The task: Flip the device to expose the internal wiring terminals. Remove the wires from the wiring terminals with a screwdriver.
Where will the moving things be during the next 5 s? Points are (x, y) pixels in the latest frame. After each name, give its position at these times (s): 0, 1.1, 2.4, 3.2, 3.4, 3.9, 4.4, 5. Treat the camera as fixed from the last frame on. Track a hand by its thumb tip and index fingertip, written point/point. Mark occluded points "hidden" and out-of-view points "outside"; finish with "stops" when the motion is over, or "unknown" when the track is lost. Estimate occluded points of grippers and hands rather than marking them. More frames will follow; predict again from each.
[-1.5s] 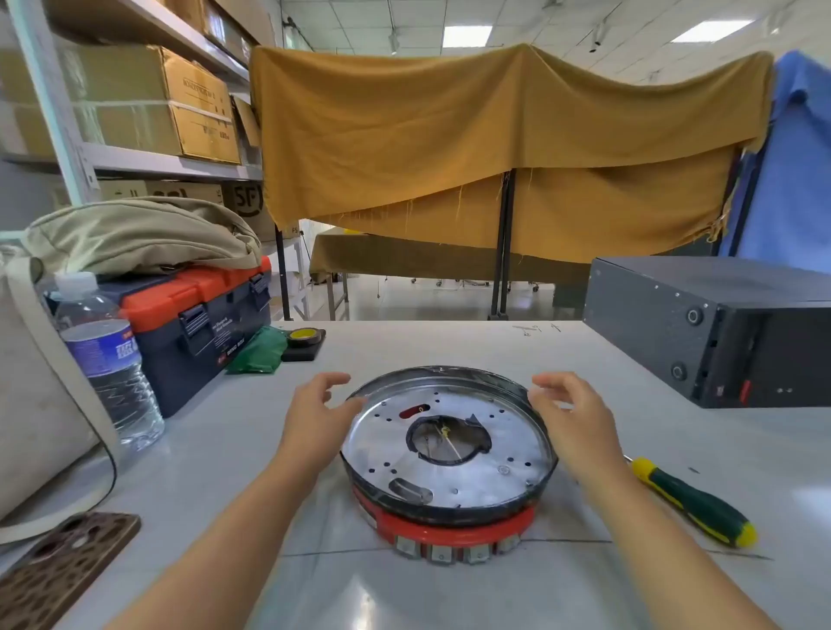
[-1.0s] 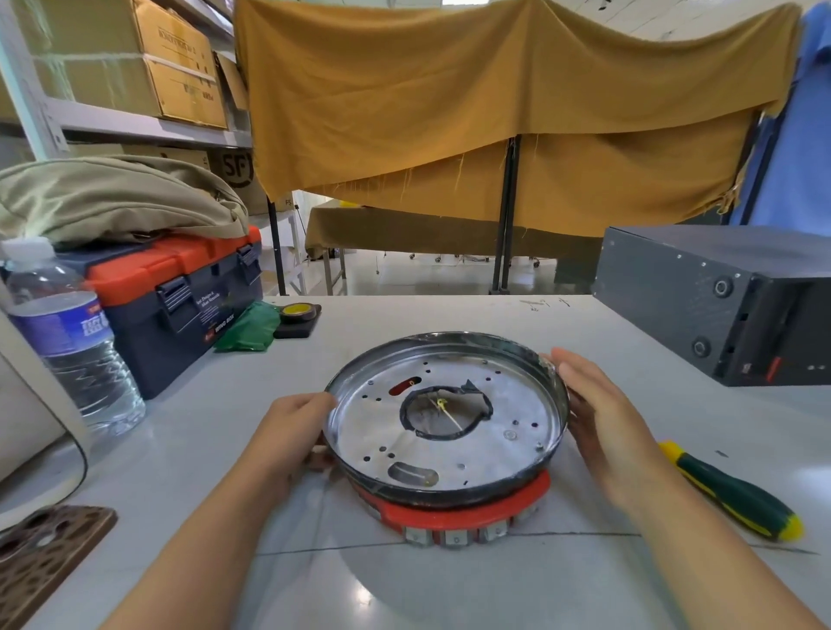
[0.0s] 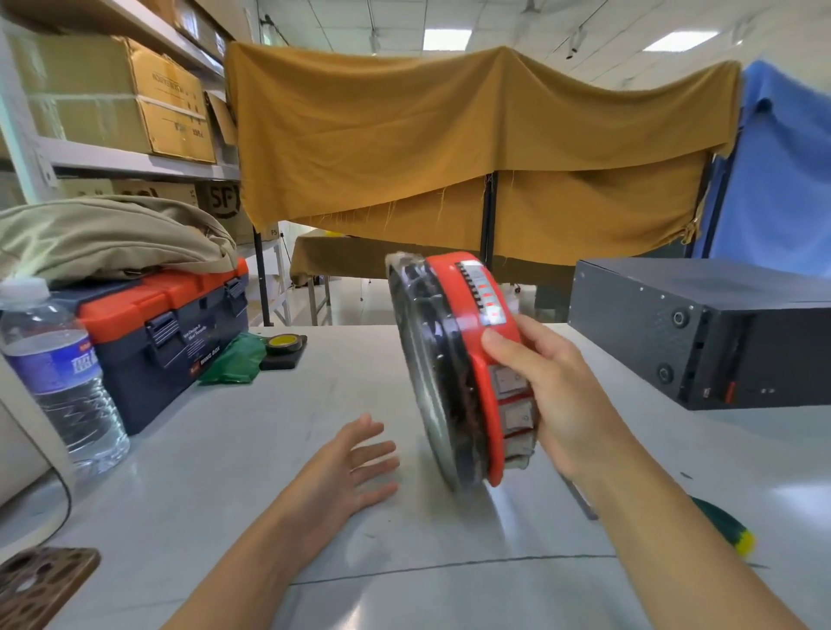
round red and black cooker base: (461, 370) (427, 475) (434, 493) (447, 542) (451, 539) (437, 517) (450, 521) (435, 543)
green and yellow screwdriver: (714, 520) (714, 520) (621, 446) (566, 442) (570, 450) (567, 460) (569, 457) (555, 451)
left hand: (371, 419)/(387, 424) (347, 441)/(364, 432) (349, 439)/(362, 411) (342, 410)/(364, 420) (361, 439)/(369, 428) (348, 436)/(327, 448) (347, 457)/(344, 439) (339, 428)/(362, 418)
right hand: (485, 333)/(466, 322) (454, 418)/(448, 400) (599, 408)/(594, 426) (518, 434)/(517, 420) (526, 432)/(525, 423) (529, 437)/(531, 442) (543, 423)/(540, 434) (550, 429)/(540, 389)

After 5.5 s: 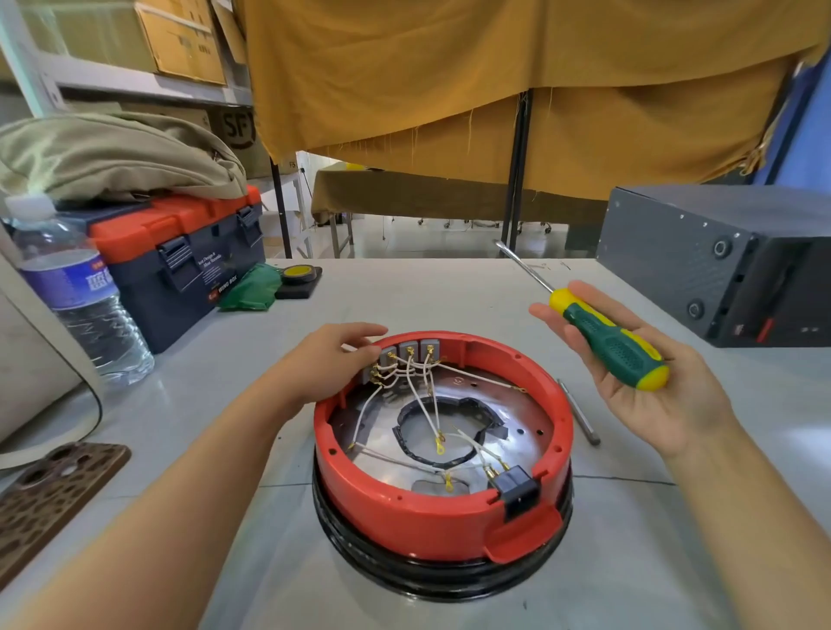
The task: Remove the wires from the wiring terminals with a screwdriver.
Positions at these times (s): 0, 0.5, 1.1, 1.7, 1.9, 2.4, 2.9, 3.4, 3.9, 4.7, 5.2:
round red and black cooker base: (444, 457) (446, 455) (417, 477) (415, 484) (416, 480) (424, 473) stops
green and yellow screwdriver: (580, 316) (577, 317) (606, 322) (633, 294) (603, 257) (578, 247) (587, 264) (586, 270) (587, 270) (599, 274) (586, 279)
left hand: (377, 340)/(395, 327) (386, 340)/(402, 328) (402, 345)/(430, 334) (448, 364)/(467, 341) (455, 357)/(470, 348) (452, 360)/(477, 340) (455, 393)/(480, 343) (449, 396)/(472, 346) (448, 400)/(478, 359) (454, 397)/(476, 371) (452, 399)/(478, 371)
right hand: (603, 324)/(566, 290) (580, 336)/(556, 291) (573, 311)/(563, 318) (575, 284)/(575, 303) (558, 242)/(557, 276) (529, 252)/(545, 268) (535, 265)/(548, 286) (534, 271)/(544, 292) (531, 273)/(541, 295) (553, 274)/(566, 297) (529, 278)/(537, 302)

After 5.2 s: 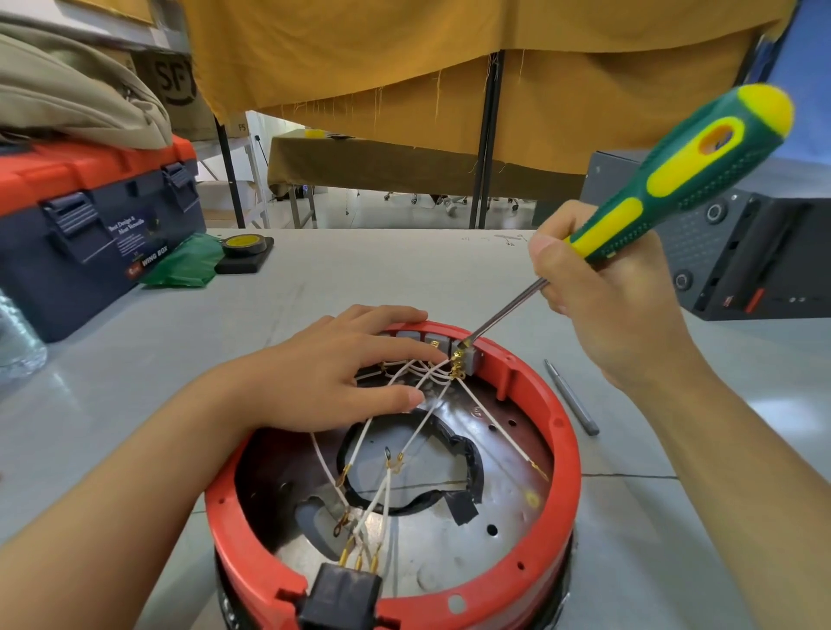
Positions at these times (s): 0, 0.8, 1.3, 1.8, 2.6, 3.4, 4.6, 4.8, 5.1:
round red and black cooker base: (393, 481) (393, 480) (394, 480) (398, 485) (400, 484) (398, 482) (418, 490) stops
green and yellow screwdriver: (608, 231) (606, 246) (612, 240) (615, 236) (608, 260) (574, 269) (536, 299) stops
short white wire with brass terminals: hidden hidden hidden (439, 373) (444, 372) (433, 371) (207, 398) (206, 418) (204, 417)
left hand: (429, 392)/(460, 355) (424, 392)/(460, 358) (429, 384)/(459, 357) (439, 363)/(441, 363) (441, 367)/(435, 376) (427, 369)/(415, 378) (215, 391)/(222, 385) (212, 409)/(221, 405) (208, 399)/(213, 400)
right hand: (529, 234)/(542, 264) (561, 250)/(588, 271) (555, 242)/(579, 267) (560, 237)/(576, 262) (568, 256)/(582, 279) (530, 268)/(552, 291) (476, 288)/(473, 298) stops

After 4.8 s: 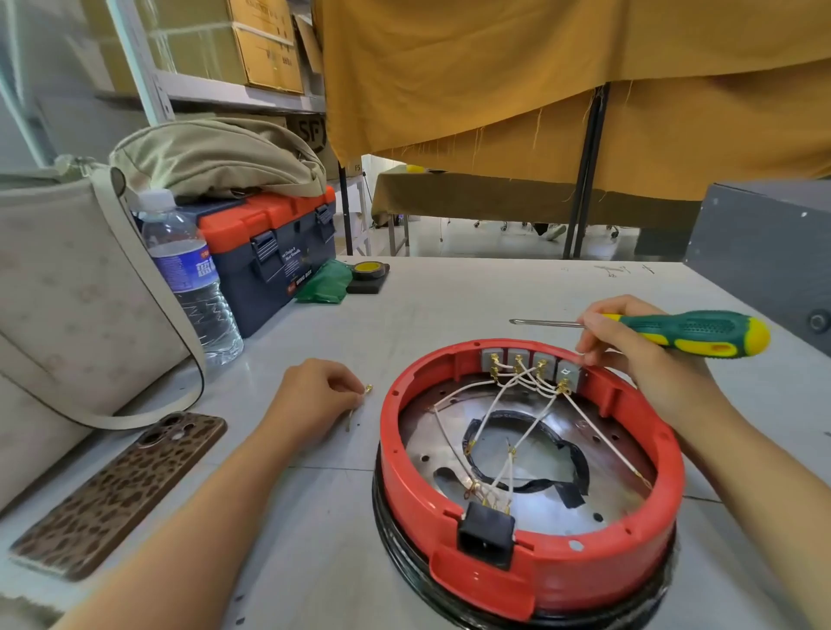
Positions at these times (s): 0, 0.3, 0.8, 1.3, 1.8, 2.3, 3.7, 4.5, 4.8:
green and yellow screwdriver: (639, 329) (640, 327) (663, 316) (738, 290) (755, 277) (754, 272) (751, 283) (716, 299) (743, 295)
left hand: (359, 398)/(366, 395) (355, 390)/(360, 391) (502, 368)/(488, 333) (558, 396)/(525, 326) (568, 403)/(556, 336) (552, 379)/(543, 370) (552, 387)/(541, 397) (548, 387)/(534, 395) (544, 382)/(533, 391)
right hand: (586, 317)/(580, 325) (586, 315)/(578, 323) (616, 298)/(606, 312) (691, 272)/(686, 294) (700, 267)/(708, 296) (695, 252)/(708, 286) (711, 263)/(724, 288) (681, 283)/(696, 307) (716, 265)/(724, 296)

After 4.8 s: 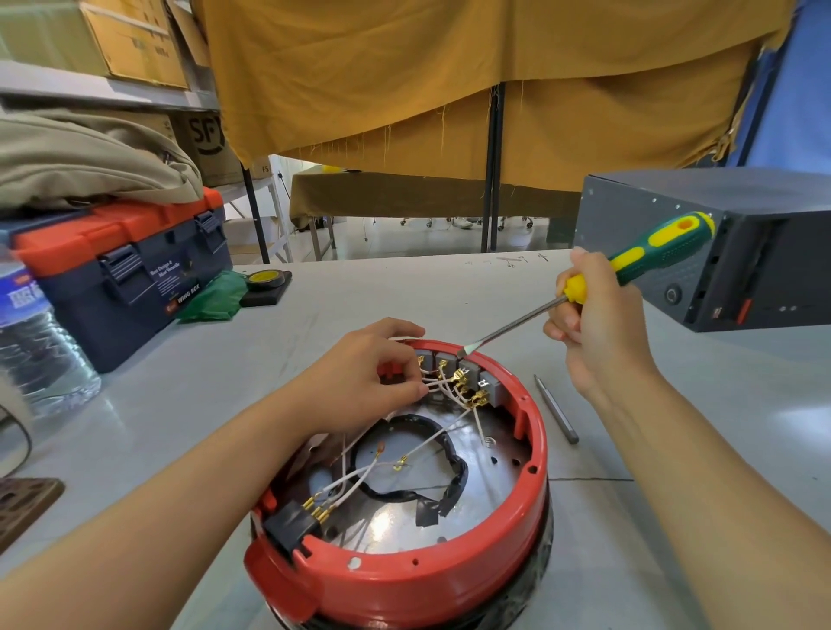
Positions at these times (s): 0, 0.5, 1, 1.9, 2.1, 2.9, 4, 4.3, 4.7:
green and yellow screwdriver: (591, 279) (516, 310) (513, 318) (514, 316) (516, 315) (578, 283) (593, 255) (587, 254) (586, 257)
white wire with brass terminals: (418, 377) (360, 362) (239, 374) (214, 442) (240, 421) stops
left hand: (425, 384)/(414, 395) (381, 335)/(378, 349) (248, 364)/(254, 364) (246, 365)/(254, 371) (306, 330)/(315, 323) (446, 409)/(421, 326) (457, 397)/(436, 324) stops
right hand: (568, 252)/(574, 282) (472, 295)/(470, 306) (468, 302)/(463, 316) (470, 298)/(462, 313) (470, 297)/(465, 313) (539, 263)/(547, 287) (549, 215)/(556, 273) (540, 217)/(552, 279) (541, 222)/(541, 277)

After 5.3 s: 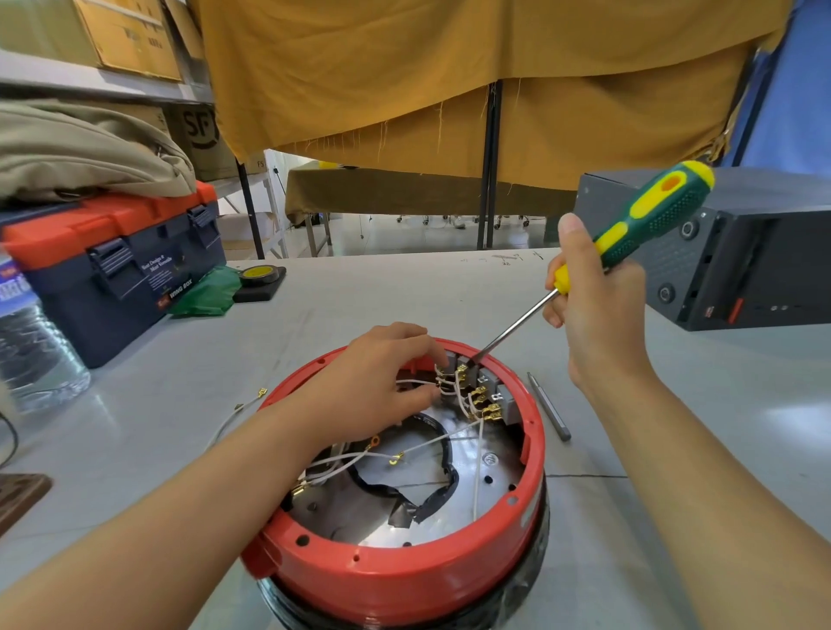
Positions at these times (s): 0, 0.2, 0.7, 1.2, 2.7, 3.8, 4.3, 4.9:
green and yellow screwdriver: (590, 262) (586, 257) (588, 261) (584, 280) (577, 267) (573, 269) (582, 278) (581, 280)
left hand: (438, 386)/(453, 364) (439, 383)/(457, 367) (439, 370)/(455, 367) (435, 365)/(450, 370) (425, 370)/(430, 326) (451, 364)/(448, 381) (446, 364)/(442, 385) (433, 356)/(430, 379)
right hand: (566, 215)/(557, 266) (558, 216)/(554, 271) (562, 222)/(559, 270) (563, 249)/(562, 282) (550, 231)/(555, 264) (541, 241)/(547, 278) (558, 261)/(558, 283) (570, 242)/(553, 275)

